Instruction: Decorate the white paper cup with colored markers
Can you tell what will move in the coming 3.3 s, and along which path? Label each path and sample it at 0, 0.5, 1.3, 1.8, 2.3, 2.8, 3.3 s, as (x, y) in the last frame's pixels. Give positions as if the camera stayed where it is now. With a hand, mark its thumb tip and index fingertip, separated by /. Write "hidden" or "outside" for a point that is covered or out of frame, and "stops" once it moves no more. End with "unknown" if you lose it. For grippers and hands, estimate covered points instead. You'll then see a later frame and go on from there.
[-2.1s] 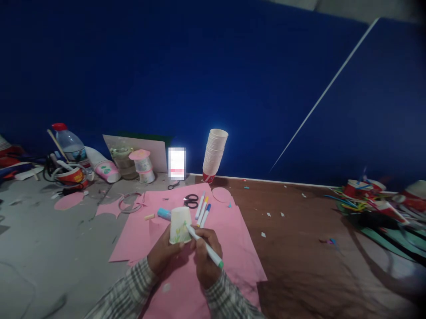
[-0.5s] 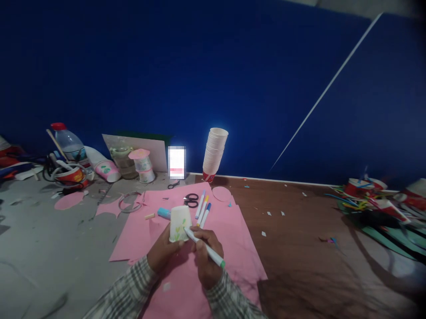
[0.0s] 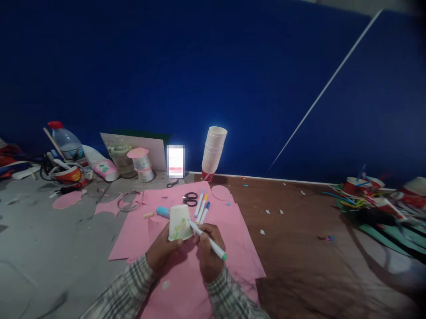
white marker with green end: (208, 240) (207, 241) (207, 242) (207, 244) (206, 243) (206, 242) (203, 248)
right hand: (202, 233)/(198, 230) (200, 235)/(197, 230) (200, 235)/(196, 231) (200, 236)/(196, 232) (200, 236)/(195, 232) (200, 236)/(196, 231) (196, 242)/(193, 234)

